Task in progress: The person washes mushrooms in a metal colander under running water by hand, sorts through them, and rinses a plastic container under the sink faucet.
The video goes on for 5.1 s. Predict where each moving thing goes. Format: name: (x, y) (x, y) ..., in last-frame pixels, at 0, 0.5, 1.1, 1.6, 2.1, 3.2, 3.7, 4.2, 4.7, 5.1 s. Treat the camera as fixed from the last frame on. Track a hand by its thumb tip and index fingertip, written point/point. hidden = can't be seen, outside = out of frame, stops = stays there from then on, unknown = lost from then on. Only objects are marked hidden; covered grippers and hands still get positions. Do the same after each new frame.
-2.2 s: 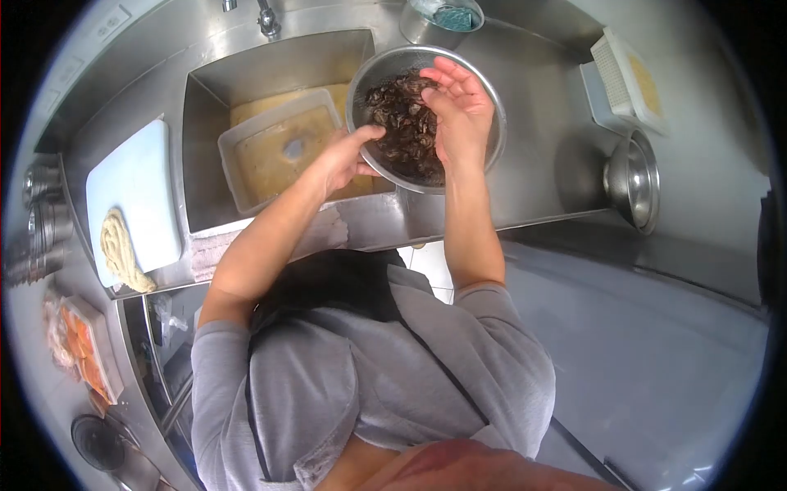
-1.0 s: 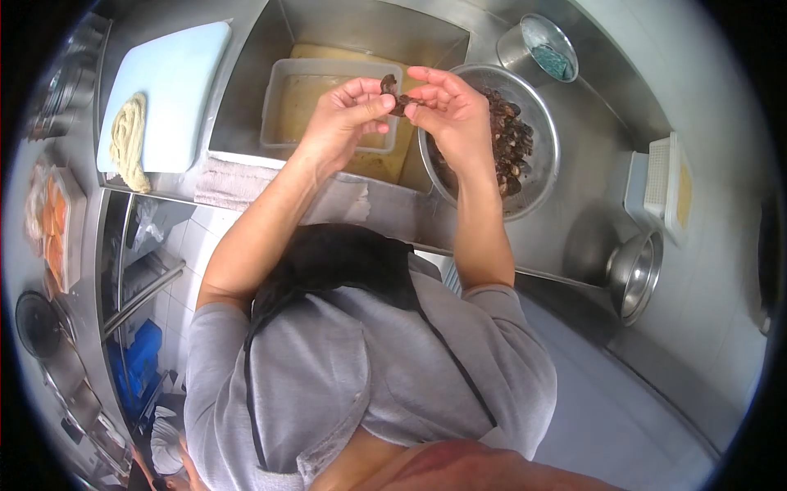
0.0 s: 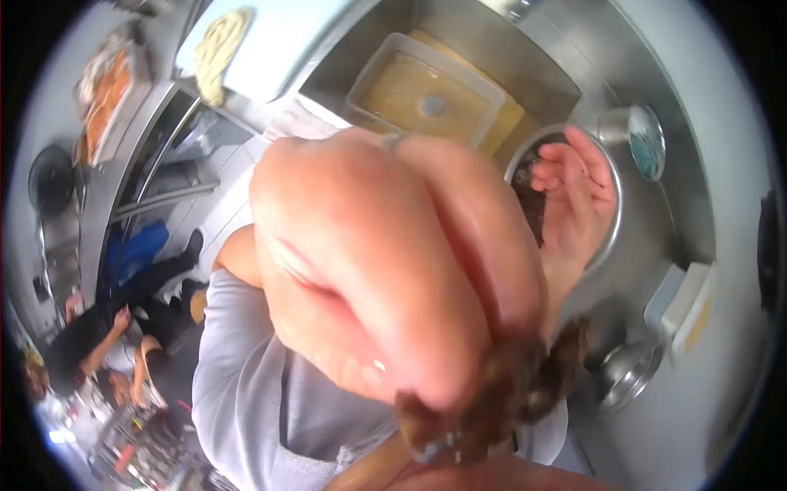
ragged dark mushroom piece: (492, 399) (144, 368) (195, 141) hidden hidden hidden hidden hidden hidden hidden
left hand: (405, 416)/(430, 367) (149, 387)/(139, 341) (189, 145)/(189, 141) (180, 121)/(188, 116) (156, 135)/(160, 131) (474, 24)/(492, 38) (492, 46)/(500, 47) outside/(495, 5) (525, 6)/outside (494, 55)/(498, 53)
right hand: (573, 162)/(571, 131) (518, 117)/(513, 93) (395, 82)/(407, 67) (370, 78)/(384, 72) (507, 60)/(495, 78) (471, 24)/(480, 30) (497, 53)/(494, 54) (475, 34)/(467, 29) (472, 85)/(468, 80) (552, 195)/(549, 189)

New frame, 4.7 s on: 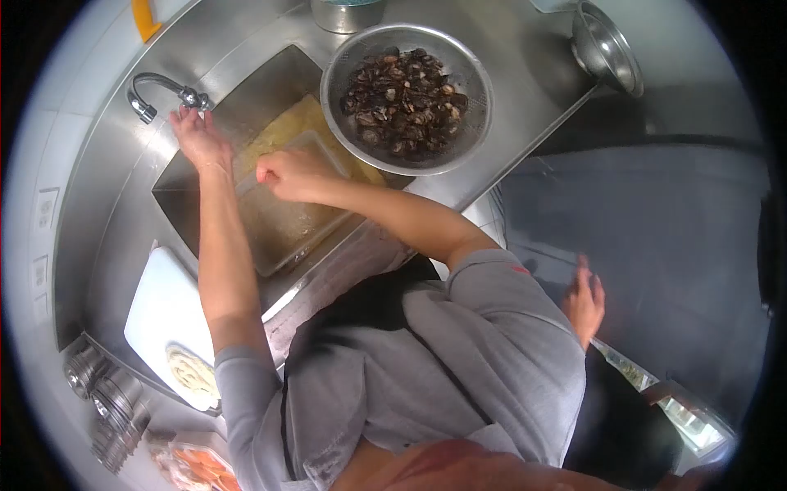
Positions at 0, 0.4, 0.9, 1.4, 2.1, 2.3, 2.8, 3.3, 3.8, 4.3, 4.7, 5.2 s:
metal colander of mushrooms: (406, 99) (406, 99) (404, 107) (299, 199) (246, 258) (250, 255) (256, 245) (253, 249) (254, 247) (256, 241) stops
left hand: (188, 110)/(172, 114) (241, 146)/(240, 135) (370, 154)/(367, 145) (292, 265)/(287, 256) (274, 308)/(265, 299) (277, 307)/(267, 298) (275, 303)/(267, 297) (272, 302)/(265, 298) (274, 301)/(266, 296) (274, 298)/(268, 290) stops
right hand: (269, 178)/(264, 181) (393, 123)/(387, 121) (420, 140)/(412, 136) (287, 226)/(279, 221) (274, 250)/(259, 251) (261, 231)/(255, 223) (239, 188)/(226, 176) (243, 187)/(250, 183) (254, 197)/(242, 194) (252, 241)/(227, 242) (269, 239)/(260, 233) (241, 181)/(232, 171)

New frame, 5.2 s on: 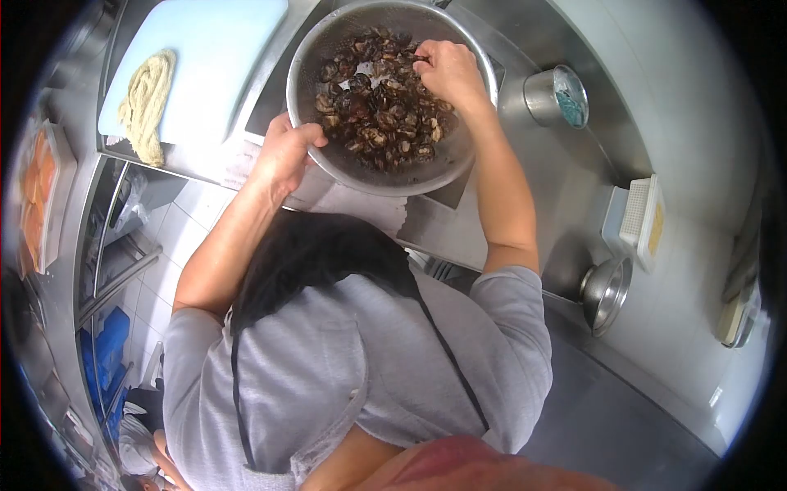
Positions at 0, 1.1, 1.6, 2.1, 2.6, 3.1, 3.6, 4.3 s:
left hand: (321, 132)/(323, 123) (324, 129)/(326, 120) (325, 128)/(328, 119) (325, 129)/(328, 120) (323, 132)/(326, 124) (334, 138)/(338, 130) (328, 132)/(327, 126) (322, 135)/(326, 123)
right hand: (417, 63)/(420, 53) (353, 120)/(350, 115) (403, 76)/(420, 75) (410, 80)/(415, 71) (419, 95)/(426, 69) (412, 75)/(403, 51) (401, 123)/(401, 114) (418, 102)/(414, 97)

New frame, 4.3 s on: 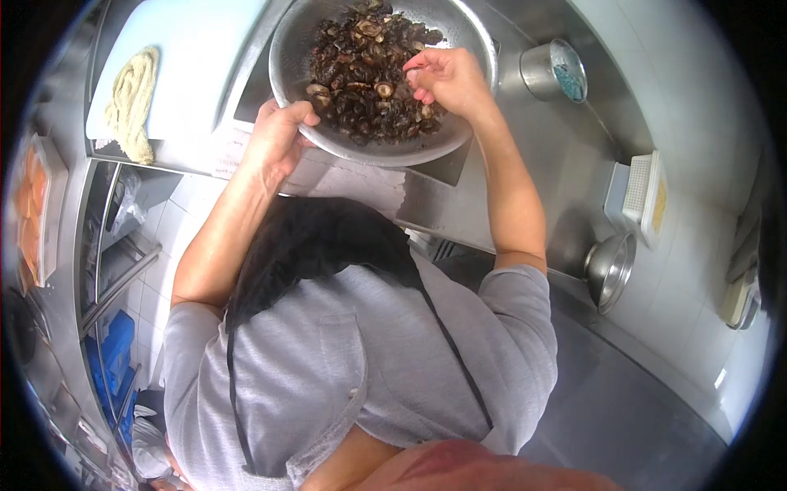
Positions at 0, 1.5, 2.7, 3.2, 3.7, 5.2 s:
metal colander of mushrooms: (382, 71) (388, 75) (385, 73) (392, 78) (390, 75) (525, 164)
left hand: (313, 115)/(316, 103) (317, 111)/(319, 101) (315, 113)/(313, 104) (319, 111)/(320, 102) (318, 112)/(317, 105) (498, 152)/(493, 152)
right hand: (411, 76)/(407, 72) (379, 82)/(376, 76) (415, 90)/(415, 81) (386, 91)/(377, 71) (423, 83)/(418, 67) (529, 133)/(530, 126)

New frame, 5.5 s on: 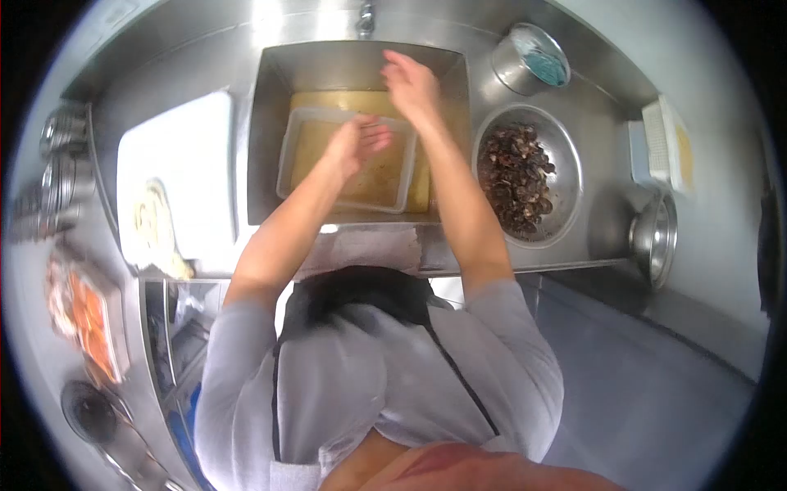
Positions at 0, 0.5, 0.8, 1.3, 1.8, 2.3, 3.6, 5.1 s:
clear plastic container: (347, 160) (347, 160) (347, 160) (340, 168) (355, 153) (328, 141) (350, 142) (368, 141)
left hand: (367, 117)/(378, 119) (352, 79)/(362, 82) (360, 94)/(356, 92) (291, 158)/(284, 158) (309, 135)/(302, 125) (342, 103)/(335, 86) (317, 175)/(296, 125) (289, 158)/(303, 156)
right hand: (389, 66)/(387, 54) (368, 84)/(358, 80) (422, 101)/(410, 102) (397, 124)/(391, 126) (333, 101)/(321, 110) (360, 91)/(338, 86) (383, 85)/(377, 83) (334, 140)/(333, 136)

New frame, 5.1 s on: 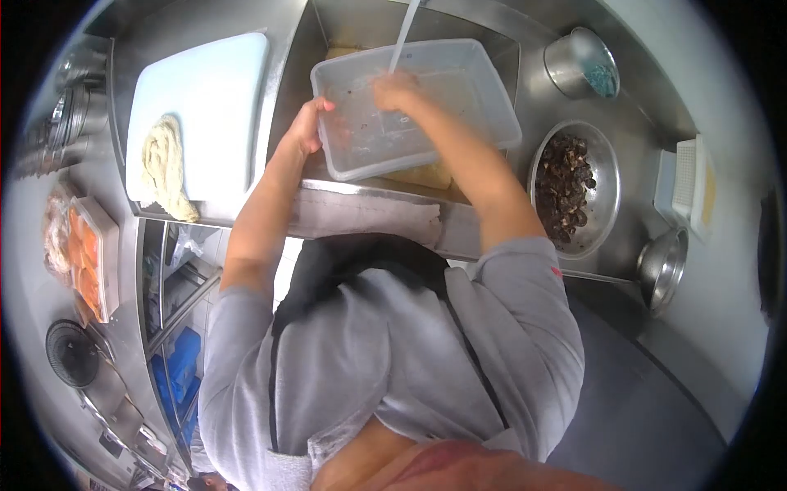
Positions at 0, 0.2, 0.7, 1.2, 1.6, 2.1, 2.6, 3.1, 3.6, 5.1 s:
metal colander of mushrooms: (574, 189) (574, 189) (574, 189) (574, 189) (574, 189) (574, 189) (574, 189) (574, 189) (574, 189) (612, 211)
clear plastic container: (416, 108) (414, 115) (385, 83) (377, 98) (357, 93) (370, 102) (379, 83) (384, 84) (431, 117) (559, 195)
left hand: (331, 109)/(344, 110) (332, 105)/(347, 107) (319, 85)/(300, 45) (319, 86)/(293, 50) (337, 85)/(292, 34) (316, 88)/(298, 69) (308, 83)/(308, 75) (328, 129)/(314, 46) (331, 190)/(323, 135) (545, 146)/(528, 133)
right hand: (380, 99)/(379, 95) (380, 98)/(375, 100) (400, 68)/(396, 61) (338, 121)/(312, 104) (378, 50)/(369, 45) (395, 26)/(387, 23) (414, 4)/outside outside (580, 125)/(579, 117) (630, 279)/(628, 280)

